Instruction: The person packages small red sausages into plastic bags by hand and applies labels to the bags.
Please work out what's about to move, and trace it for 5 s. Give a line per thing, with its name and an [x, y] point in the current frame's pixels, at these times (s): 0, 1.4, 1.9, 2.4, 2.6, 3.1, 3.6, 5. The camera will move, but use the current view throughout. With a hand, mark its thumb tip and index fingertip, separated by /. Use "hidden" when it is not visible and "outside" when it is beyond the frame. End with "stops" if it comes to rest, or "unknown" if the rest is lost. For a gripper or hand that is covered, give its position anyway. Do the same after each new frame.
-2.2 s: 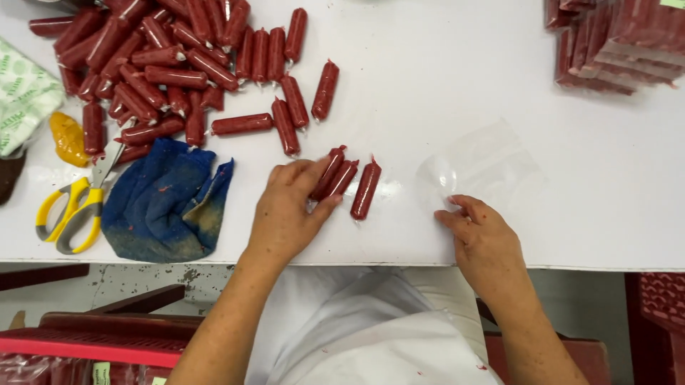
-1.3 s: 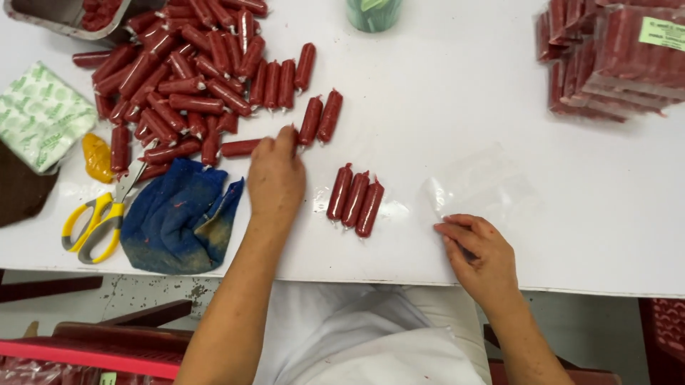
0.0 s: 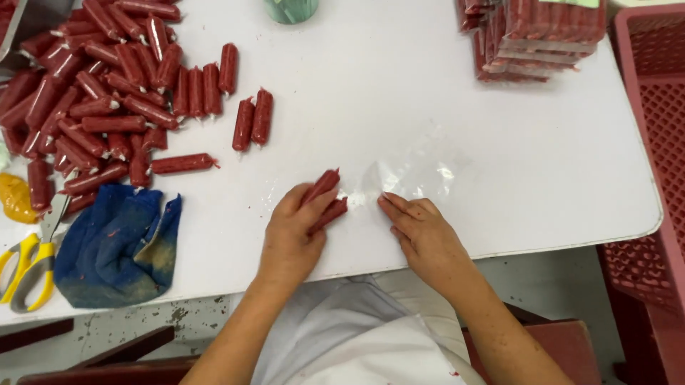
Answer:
clear plastic bag: [415, 171] [382, 195] [360, 192] [351, 193] [343, 190] [333, 198] [334, 198] [371, 178]
bunch of red sausages: [324, 200] [359, 216] [361, 187] [362, 189] [357, 186] [357, 187] [359, 189] [383, 163]
red sausage: [243, 124] [243, 124] [243, 124] [243, 124] [243, 124] [243, 124] [247, 215] hidden
left hand: [325, 224]/[337, 189] [372, 261]/[357, 182] [346, 222]/[355, 170] [337, 225]/[358, 196] [341, 212]/[346, 195] [249, 179]/[262, 171] [251, 232]/[242, 206] [349, 212]/[323, 178]
right hand: [397, 229]/[378, 204] [381, 245]/[357, 204] [371, 227]/[355, 201] [381, 186]/[383, 168] [378, 187]/[378, 165] [380, 189]/[369, 172] [379, 190]/[377, 161] [348, 235]/[337, 182]

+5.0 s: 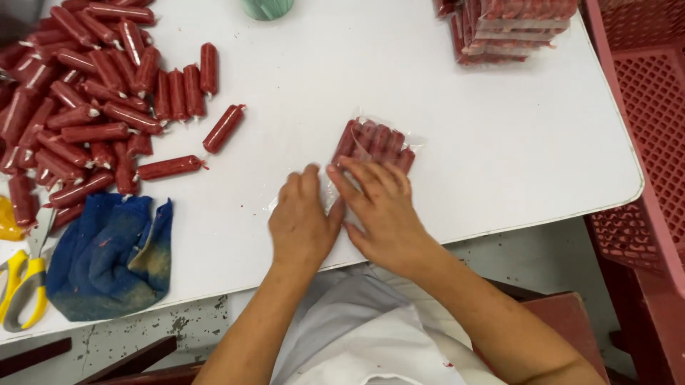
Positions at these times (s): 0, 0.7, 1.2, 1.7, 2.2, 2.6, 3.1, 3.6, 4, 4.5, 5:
clear plastic bag: [362, 166] [360, 175] [363, 173] [369, 177] [364, 189] [371, 194] [353, 205] [344, 201] [339, 203] [357, 181] [358, 189]
bunch of red sausages: [372, 150] [362, 151] [365, 155] [375, 165] [375, 172] [381, 177] [363, 182] [356, 178] [363, 190] [374, 176] [384, 182]
left hand: [342, 202]/[314, 170] [332, 228]/[326, 230] [382, 176]/[370, 173] [354, 199]/[359, 188] [369, 245]/[403, 248] [405, 271]/[407, 260] [363, 309]/[367, 295] [118, 268]/[94, 261] [277, 229]/[237, 197] [357, 187]/[308, 148] [115, 242]/[38, 226]
right hand: [344, 224]/[328, 171] [351, 184]/[333, 167] [388, 229]/[383, 221] [369, 243]/[346, 223] [370, 278]/[363, 276] [399, 279]/[389, 275] [418, 269]/[386, 260] [370, 165]/[355, 145] [360, 235]/[354, 157] [353, 234]/[347, 155] [359, 126]/[345, 83]

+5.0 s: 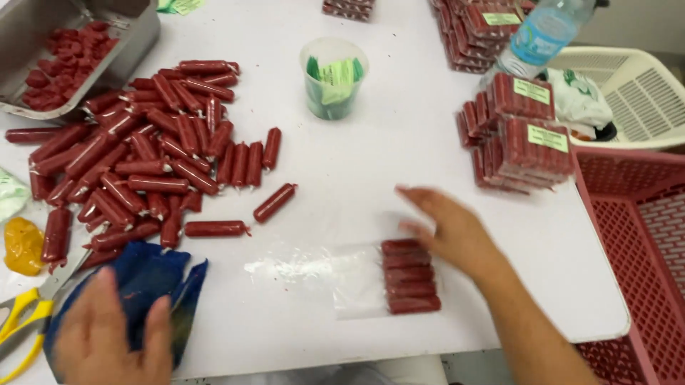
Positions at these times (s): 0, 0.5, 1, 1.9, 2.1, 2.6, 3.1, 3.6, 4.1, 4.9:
clear plastic bag: [385, 279] [385, 279] [385, 279] [381, 275] [385, 276] [390, 275] [396, 283] [423, 311] [424, 297] [523, 238]
green paper label: hidden [341, 81] [331, 61] [343, 277] [386, 269] [407, 273] [412, 283] hidden hidden [528, 230]
bunch of red sausages: [410, 276] [410, 276] [410, 276] [405, 272] [405, 274] [412, 274] [418, 286] [421, 308] [426, 299] [524, 238]
left hand: [162, 299]/[103, 272] [165, 326]/[147, 326] [161, 332]/[151, 322] [333, 275]/[334, 277] [379, 272]/[376, 269] [369, 277]/[373, 273] [355, 314]/[352, 318] [394, 328]/[396, 320] [402, 311]/[422, 287] [389, 299]/[398, 270]
right hand: [405, 226]/[399, 190] [326, 75]/[345, 74] [334, 59]/[334, 56] [401, 321]/[403, 241] [402, 322]/[403, 242] [412, 297]/[398, 245] [384, 244]/[381, 250] [482, 310]/[476, 309] [442, 338]/[469, 252] [483, 257]/[491, 225]

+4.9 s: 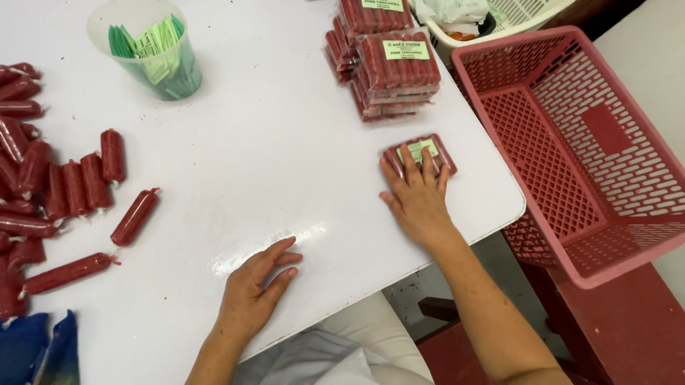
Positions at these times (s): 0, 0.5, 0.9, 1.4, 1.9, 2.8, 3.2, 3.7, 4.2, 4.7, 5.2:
clear plastic bag: [418, 159] [409, 138] [408, 144] stops
clear plastic bag: hidden hidden hidden hidden [282, 284] [316, 221] [318, 212] [321, 215] stops
green paper label: [418, 151] [405, 129] stops
bunch of red sausages: [418, 159] [409, 140] [408, 147] stops
red sausage: [135, 217] [135, 217] [135, 217] [135, 217] [135, 217] [135, 217] [135, 217] [160, 218] [238, 248] [252, 242] [256, 259]
red sausage: [112, 156] [112, 156] [112, 156] [112, 156] [112, 156] [112, 156] [145, 138] [109, 188] [138, 169] [221, 230] [209, 237]
red sausage: [95, 182] [95, 182] [95, 182] [95, 182] [95, 182] [95, 182] [118, 194] [148, 209] [226, 239] [244, 230] [234, 255]
left hand: [291, 272]/[292, 240] [277, 275]/[280, 247] outside outside [238, 376]/[223, 280] [44, 280]/[70, 240] [145, 154]/[137, 136] [155, 225]/[162, 202] [148, 200]/[155, 166] [234, 244]/[223, 236] [48, 292]/[73, 251]
right hand: [383, 192]/[383, 158] [369, 179]/[369, 137] unknown

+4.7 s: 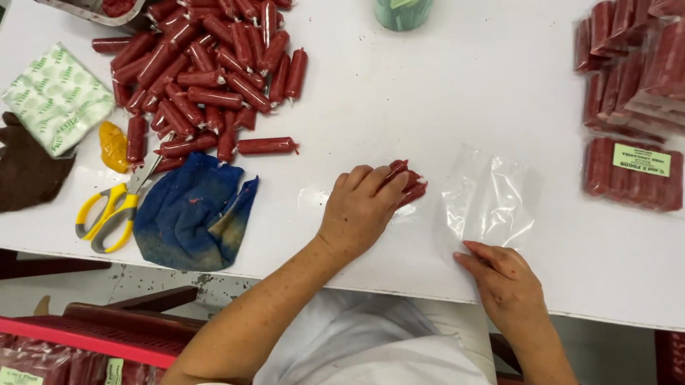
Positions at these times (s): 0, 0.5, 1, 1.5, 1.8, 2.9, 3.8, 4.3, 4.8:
clear plastic bag: [487, 201] [490, 201] [491, 205] [492, 201] [480, 205] [463, 210] [418, 205] [419, 202] [444, 194]
red sausage: [412, 194] [403, 210] [403, 210] hidden hidden hidden hidden hidden hidden
red sausage: [394, 169] [373, 170] [389, 163] hidden hidden hidden hidden hidden hidden
red sausage: [408, 180] [384, 196] [384, 196] hidden hidden hidden hidden hidden hidden
red sausage: [265, 145] [276, 145] [391, 150] hidden hidden hidden hidden hidden hidden
red sausage: [295, 74] [295, 74] [295, 74] [295, 74] [295, 74] [295, 74] [295, 74] [322, 190] [437, 188]
bunch of red sausages: hidden hidden hidden [403, 191] [457, 294] [458, 209] [441, 200] [441, 198] [458, 189]
left hand: [409, 188]/[407, 177] [253, 155]/[278, 132] [380, 170]/[404, 166] [395, 218]/[413, 171] [446, 311]/[466, 257] [424, 259]/[442, 200] [317, 164]/[332, 157] [325, 204]/[328, 183] [420, 219]/[435, 194]
right hand: [480, 266]/[460, 255] [476, 266]/[460, 250] [477, 264]/[459, 256] [485, 269]/[471, 232] [469, 279]/[464, 231] [411, 264]/[394, 227] [462, 207]/[464, 178] [467, 208]/[461, 174] [484, 195]/[493, 153]

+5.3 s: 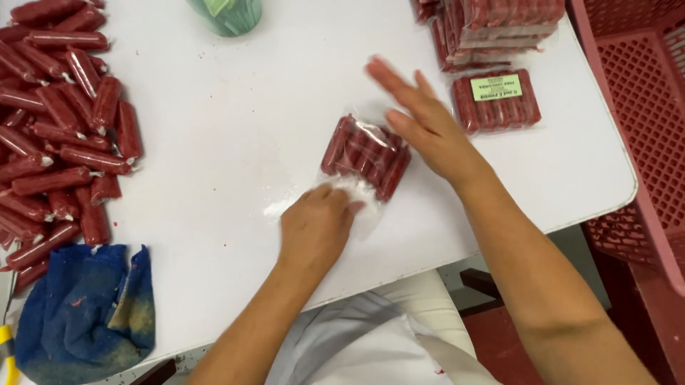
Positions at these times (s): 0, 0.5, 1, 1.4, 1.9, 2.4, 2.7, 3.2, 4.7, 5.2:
clear plastic bag: [359, 173] [353, 171] [343, 183] [344, 182] [351, 197] [330, 203] [329, 201] [325, 203] [319, 204] [338, 198]
green paper label: hidden hidden hidden hidden hidden hidden hidden hidden [230, 206] [295, 195]
bunch of red sausages: [366, 156] [355, 156] [342, 158] [345, 166] [357, 187] [348, 195] [351, 192] [348, 197] [343, 197] [359, 193]
left hand: [347, 198]/[334, 208] [317, 221]/[311, 224] [321, 235]/[316, 238] [354, 220]/[345, 184] [338, 206]/[340, 195] [298, 234]/[241, 193] [302, 243]/[242, 187] [135, 291]/[79, 273] [227, 213]/[223, 211] [281, 194]/[280, 194]
right hand: [386, 124]/[374, 67] [328, 217]/[303, 190] [324, 187]/[313, 182] [378, 232]/[369, 225] [342, 273]/[336, 262] [346, 189]/[342, 152] [337, 228]/[331, 173] outside [339, 249]/[322, 147] [369, 245]/[354, 151]

